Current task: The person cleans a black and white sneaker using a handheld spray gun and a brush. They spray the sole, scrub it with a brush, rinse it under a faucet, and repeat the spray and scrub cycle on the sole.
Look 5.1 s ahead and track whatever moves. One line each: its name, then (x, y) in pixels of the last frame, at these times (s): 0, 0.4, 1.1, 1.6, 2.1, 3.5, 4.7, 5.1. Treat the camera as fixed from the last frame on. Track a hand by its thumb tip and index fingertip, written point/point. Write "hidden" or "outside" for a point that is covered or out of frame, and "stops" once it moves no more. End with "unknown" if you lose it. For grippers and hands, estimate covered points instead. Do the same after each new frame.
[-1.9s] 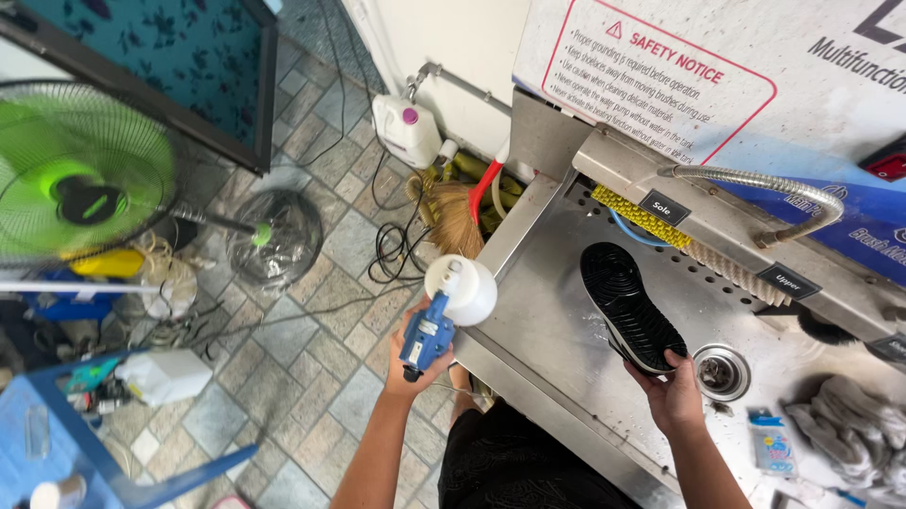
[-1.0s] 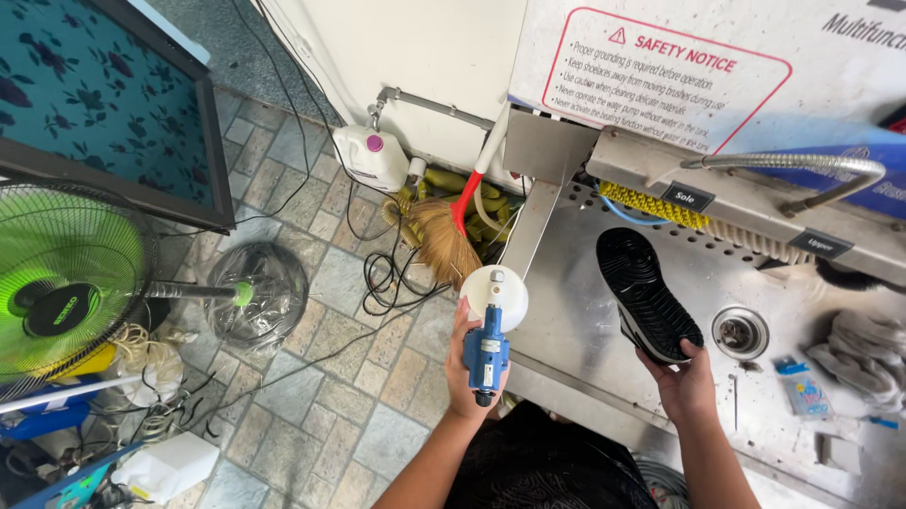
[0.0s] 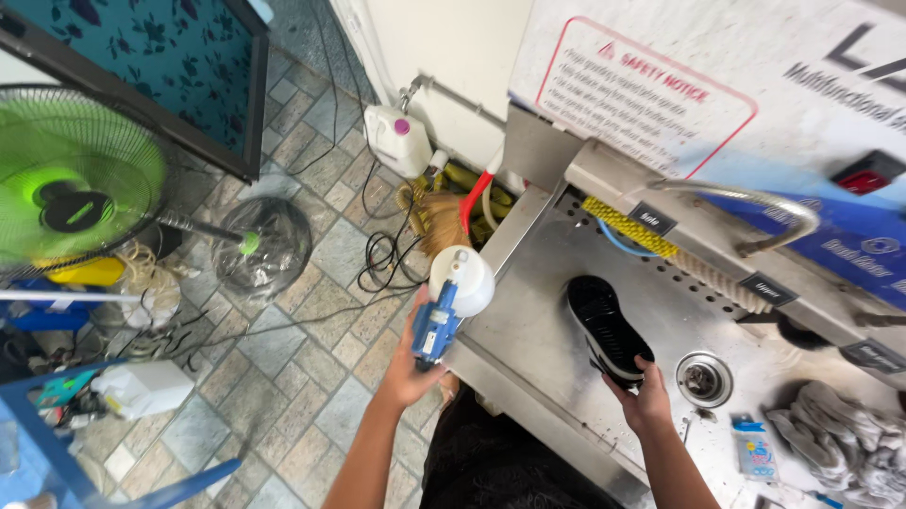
black and white sneaker: (609, 331) (623, 311) (630, 319) (620, 299) (637, 304) (617, 301) (627, 297) (630, 296)
blue spray gun with white bottle: (446, 305) (466, 328) stops
left hand: (448, 364)/(428, 296) (380, 326)/(407, 287) (841, 159)/(813, 144) (627, 303)/(605, 289) (609, 271)/(599, 251) (601, 291)/(591, 268) (602, 267)/(593, 242) (594, 283)/(591, 246)
right hand: (639, 359)/(636, 356) (665, 351)/(653, 342) (677, 363)/(662, 346) (673, 344)/(649, 325) (688, 329)/(655, 312) (660, 341)/(638, 319) (663, 312)/(643, 298) (665, 322)/(644, 303)

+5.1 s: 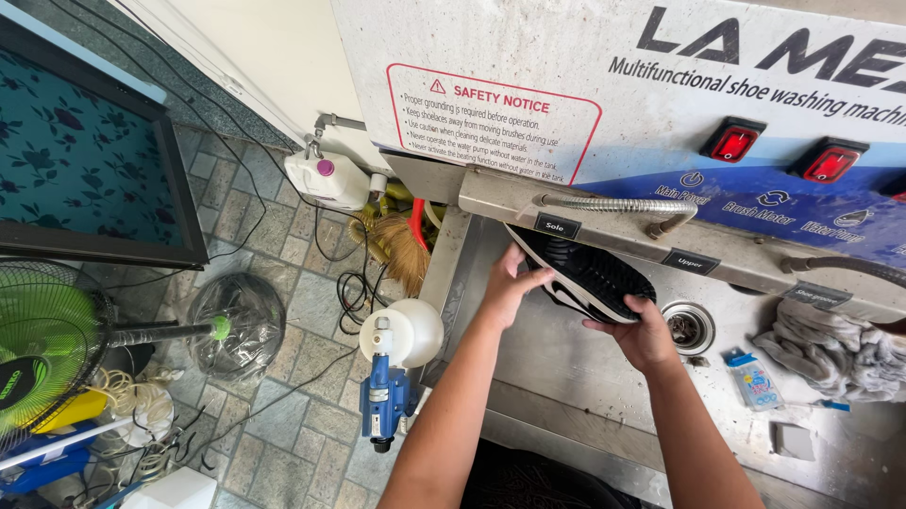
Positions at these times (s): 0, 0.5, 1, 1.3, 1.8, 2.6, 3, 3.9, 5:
black and white sneaker: (589, 277) (588, 312) (544, 303) (538, 295) (543, 285) (547, 272) (547, 258) (549, 314) (572, 289)
left hand: (549, 274)/(540, 236) (514, 307)/(514, 293) (523, 345)/(501, 311) (534, 320)/(507, 293) (549, 322)/(527, 273) (550, 306)/(524, 262) (548, 282)/(526, 243) (550, 380)/(514, 323) (531, 279)/(514, 250)
right hand: (628, 295)/(607, 279) (676, 304)/(654, 267) (548, 317)/(534, 315) (549, 295)/(533, 293) (554, 285)/(539, 279) (558, 278)/(546, 266) (558, 260)/(547, 249) (563, 351)/(547, 324) (633, 305)/(616, 298)

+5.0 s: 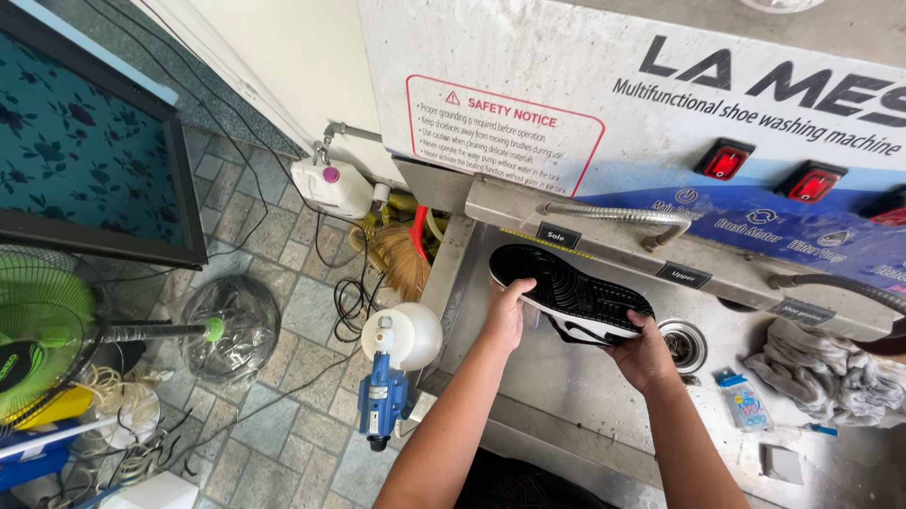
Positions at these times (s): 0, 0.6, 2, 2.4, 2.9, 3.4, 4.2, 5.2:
black and white sneaker: (572, 294) (582, 278) (586, 306) (533, 356) (554, 368) (487, 438) (247, 462) (402, 324)
blue spray gun with white bottle: (391, 369) (391, 369) (391, 369) (391, 369) (391, 369) (391, 369) (414, 396) (542, 453)
left hand: (532, 282)/(516, 253) (546, 267)/(528, 233) (536, 300)/(522, 282) (507, 375)/(495, 354) (515, 401)/(500, 369) (430, 465)/(422, 419) (234, 463)/(201, 409) (353, 359)/(328, 348)
right hand: (631, 312)/(615, 305) (646, 292)/(633, 282) (653, 308)/(633, 295) (667, 278)/(667, 273) (760, 133)/(774, 132) (734, 211)/(737, 212) (462, 372)/(474, 357) (569, 456)/(571, 438)

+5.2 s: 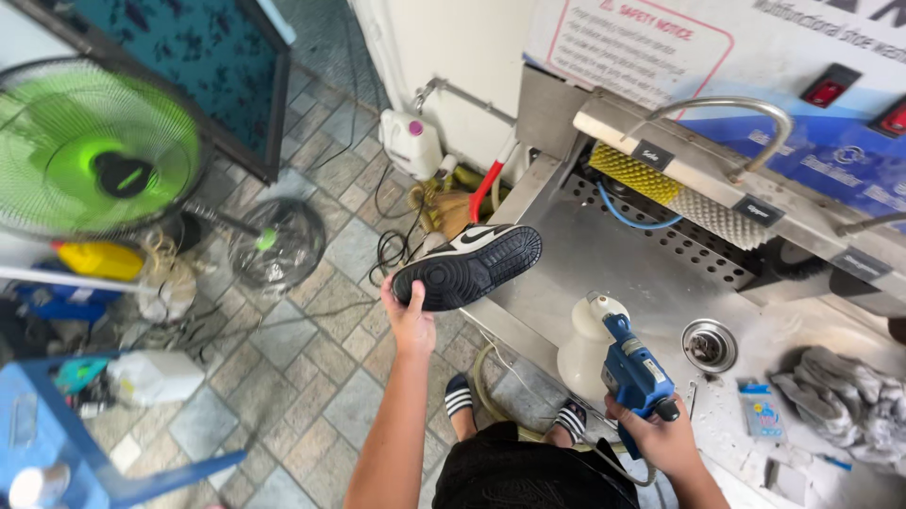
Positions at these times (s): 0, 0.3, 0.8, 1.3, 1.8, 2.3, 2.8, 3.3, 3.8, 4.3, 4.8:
blue spray gun with white bottle: (617, 361) (613, 366) (603, 370) (595, 365) (609, 392) (613, 394) (603, 399) (601, 402) (600, 400) (596, 402) (589, 400)
left hand: (418, 286)/(395, 273) (430, 281)/(414, 262) (442, 286)/(444, 251) (455, 274)/(440, 242) (459, 285)/(448, 244) (458, 290)/(441, 250) (463, 284)/(441, 247) stops
right hand: (611, 407)/(613, 394) (611, 413)/(614, 408) (604, 417)/(609, 403) (593, 399)/(599, 397) (612, 429)/(621, 415) (617, 433)/(622, 423) (610, 440)/(613, 429) (608, 446)/(615, 429) (606, 440)/(611, 423) (604, 442)/(607, 418) (604, 443)/(605, 417)

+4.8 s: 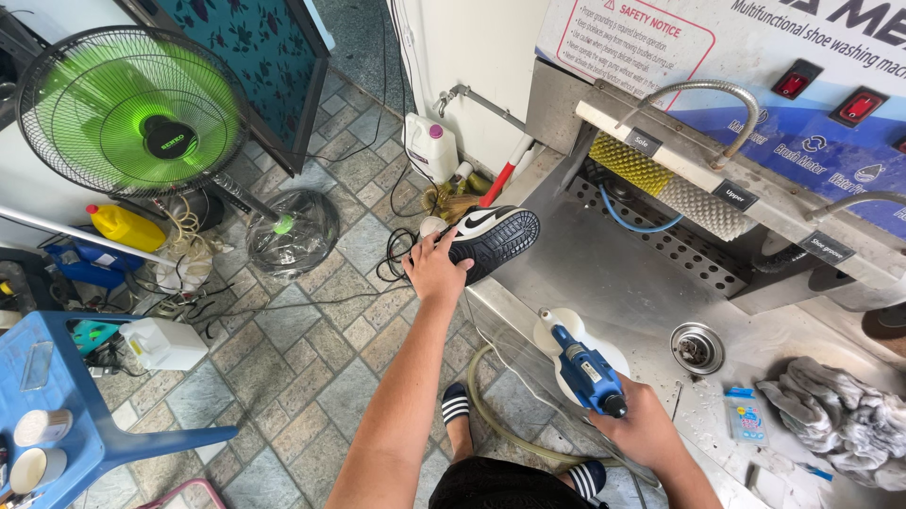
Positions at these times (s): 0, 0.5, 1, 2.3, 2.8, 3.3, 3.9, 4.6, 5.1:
right hand: (593, 415)/(596, 393) (596, 400)/(601, 387) (587, 403)/(593, 388) (593, 400)/(598, 384) (589, 394)/(596, 384) (586, 406)/(593, 392) (589, 399)/(594, 395) (586, 401)/(589, 396) (581, 406)/(583, 389)

